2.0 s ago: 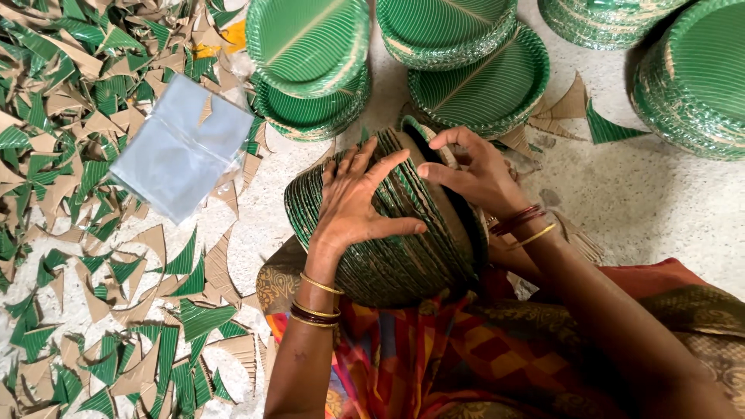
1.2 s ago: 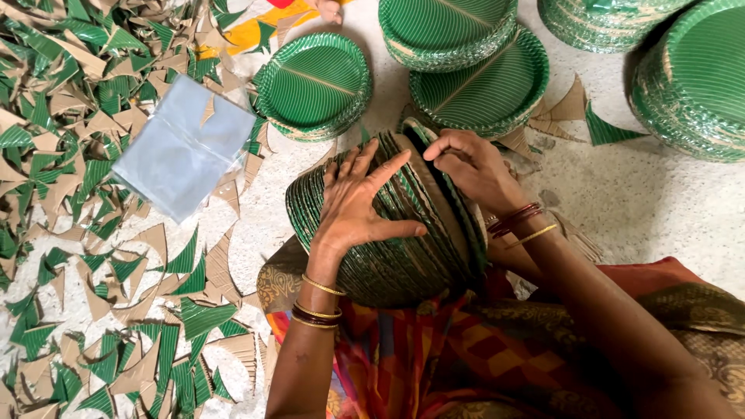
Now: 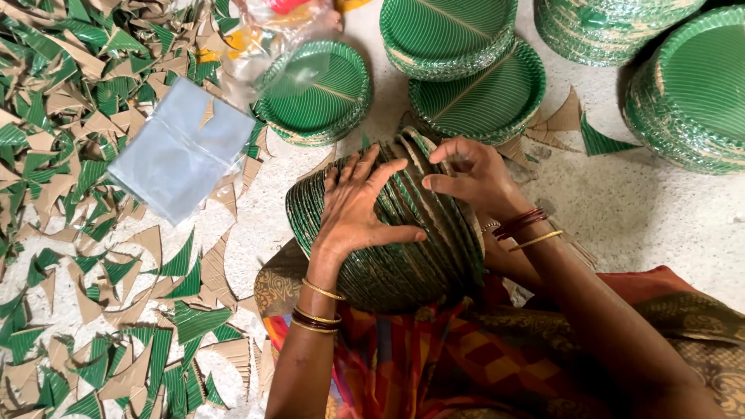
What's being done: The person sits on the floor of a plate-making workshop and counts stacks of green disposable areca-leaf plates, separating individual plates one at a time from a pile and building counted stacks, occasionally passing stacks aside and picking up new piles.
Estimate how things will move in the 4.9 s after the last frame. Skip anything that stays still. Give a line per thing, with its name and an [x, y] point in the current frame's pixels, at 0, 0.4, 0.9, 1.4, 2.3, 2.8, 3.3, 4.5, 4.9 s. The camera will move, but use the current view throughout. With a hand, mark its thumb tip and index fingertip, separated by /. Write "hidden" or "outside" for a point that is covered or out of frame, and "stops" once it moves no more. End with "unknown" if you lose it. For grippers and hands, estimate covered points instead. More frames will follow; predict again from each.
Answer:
right hand: [429, 183]/[435, 162] [429, 185]/[433, 164] [428, 186]/[433, 165] [427, 188]/[432, 145] [425, 189]/[438, 136] stops

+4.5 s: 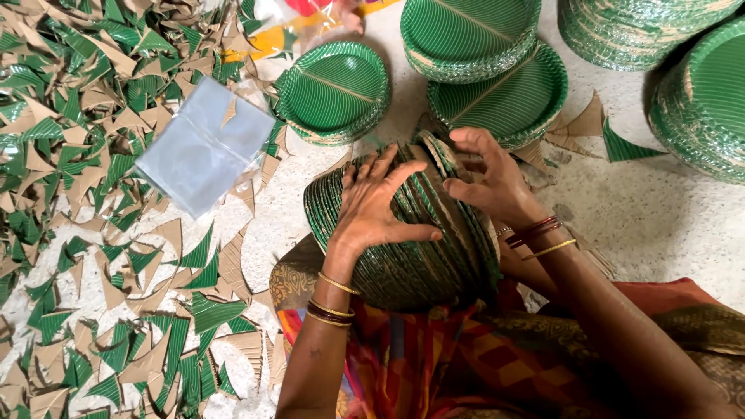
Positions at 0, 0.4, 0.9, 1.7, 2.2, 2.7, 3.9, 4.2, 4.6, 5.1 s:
left hand: [437, 244]/[424, 165] [437, 243]/[424, 164] [437, 242]/[423, 162] [435, 243]/[424, 157] [435, 244]/[423, 159] [435, 245]/[420, 158] [437, 245]/[402, 151] stops
right hand: [449, 184]/[455, 137] [450, 183]/[455, 135] [443, 182]/[443, 166] [448, 182]/[448, 170] [451, 183]/[451, 161] [437, 195]/[442, 149] [430, 204]/[443, 171] [428, 208]/[442, 166] [446, 189]/[463, 152] [447, 186]/[444, 174]

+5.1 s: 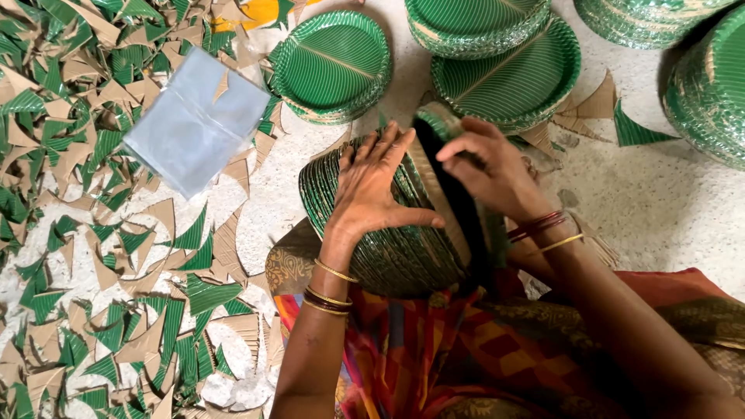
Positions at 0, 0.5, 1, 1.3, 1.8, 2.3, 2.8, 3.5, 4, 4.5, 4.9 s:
small stack of green plates: [470, 184] [469, 183] [471, 181] [459, 185] [467, 181] [460, 181] stops
left hand: [439, 230]/[409, 129] [438, 232]/[407, 128] [436, 232]/[404, 125] [434, 237]/[406, 125] [434, 238]/[400, 123] [435, 237]/[395, 120] [435, 237]/[393, 122] [434, 236]/[392, 119] [432, 238]/[395, 123] [433, 236]/[400, 131] [424, 234]/[402, 123]
right hand: [451, 166]/[448, 153] [451, 169]/[443, 156] [457, 166]/[448, 151] [419, 187]/[432, 164] [454, 170]/[448, 144] [420, 187]/[435, 166] [429, 186]/[441, 162] [413, 192]/[432, 173] [442, 176]/[430, 169] [446, 196]/[442, 163] [421, 192]/[435, 163]

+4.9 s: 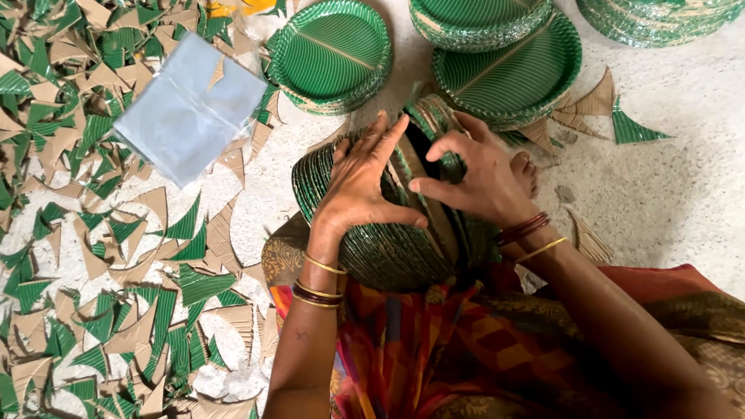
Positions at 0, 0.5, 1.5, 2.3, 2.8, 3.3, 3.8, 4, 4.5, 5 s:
large stack of green plates: [371, 211] [368, 212] [357, 208] [356, 201] [357, 202] [358, 202] [362, 200] [359, 201] [357, 204] [356, 206]
small stack of green plates: [459, 177] [456, 176] outside [354, 23] stops
left hand: [420, 229]/[401, 116] [422, 230]/[398, 115] [409, 209]/[393, 161] [421, 212]/[387, 110] [418, 230]/[397, 110] [423, 231]/[398, 113] [414, 212]/[398, 134] [411, 212]/[397, 137] [410, 214]/[393, 118] [408, 216]/[395, 115]
right hand: [419, 187]/[433, 158] [434, 174]/[426, 166] outside [441, 123]/[435, 122] [437, 197]/[438, 137] [413, 186]/[422, 138] [456, 162]/[441, 127] [450, 157]/[435, 142] [444, 169]/[448, 139] [412, 198]/[425, 156]

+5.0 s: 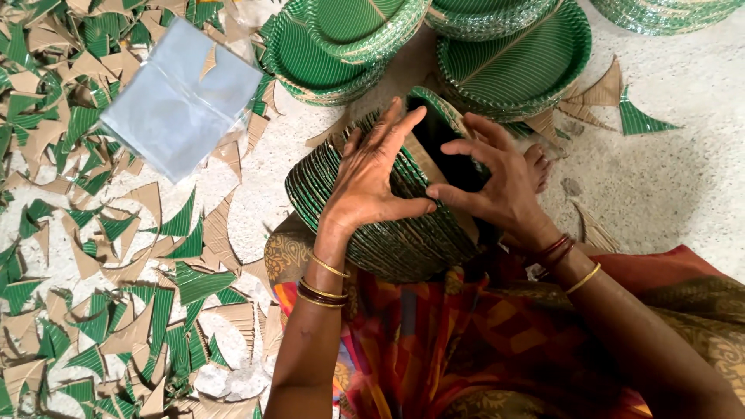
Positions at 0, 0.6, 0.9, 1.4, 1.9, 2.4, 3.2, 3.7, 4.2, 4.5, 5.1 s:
large stack of green plates: [377, 203] [376, 196] [377, 195] [377, 195] [377, 200] [377, 198] [384, 187] [384, 187] [378, 193] stops
small stack of green plates: [458, 157] [455, 152] [454, 151] [452, 150] [452, 151] [452, 149] [449, 142] [460, 133] [447, 143] [469, 132] [444, 141]
left hand: [430, 212]/[420, 108] [427, 211]/[418, 111] [427, 210]/[416, 108] [429, 211]/[416, 107] [436, 210]/[412, 101] [435, 209]/[417, 102] [437, 198]/[414, 136] [434, 200]/[416, 107] [435, 201]/[411, 101] stops
right hand: [435, 194]/[448, 151] [438, 196]/[449, 149] [440, 197]/[448, 152] [463, 181]/[456, 149] [444, 193]/[450, 161] [438, 196]/[446, 160] [446, 198]/[448, 173] [468, 173]/[470, 150] [443, 193]/[445, 170] [462, 170]/[473, 137] [451, 190]/[428, 173]

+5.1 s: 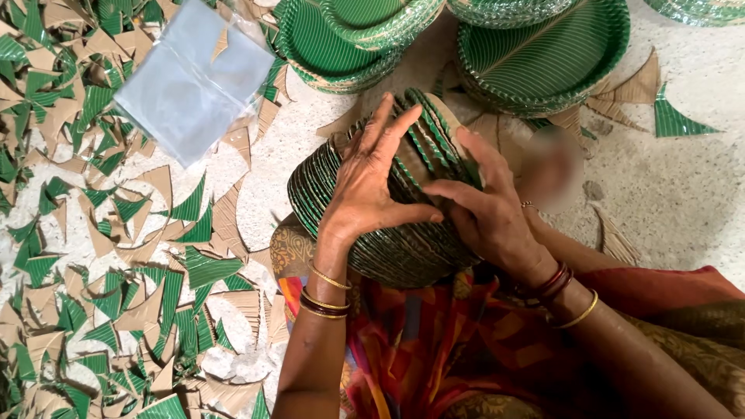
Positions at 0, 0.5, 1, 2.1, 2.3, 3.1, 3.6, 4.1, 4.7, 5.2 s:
right hand: [454, 204]/[431, 187] [457, 188]/[444, 179] [436, 203]/[454, 169] [433, 205]/[458, 165] [431, 204]/[454, 161] [469, 172]/[471, 140] [431, 191]/[443, 165] [467, 177]/[465, 143] [473, 167]/[470, 149] [443, 181]/[448, 166]

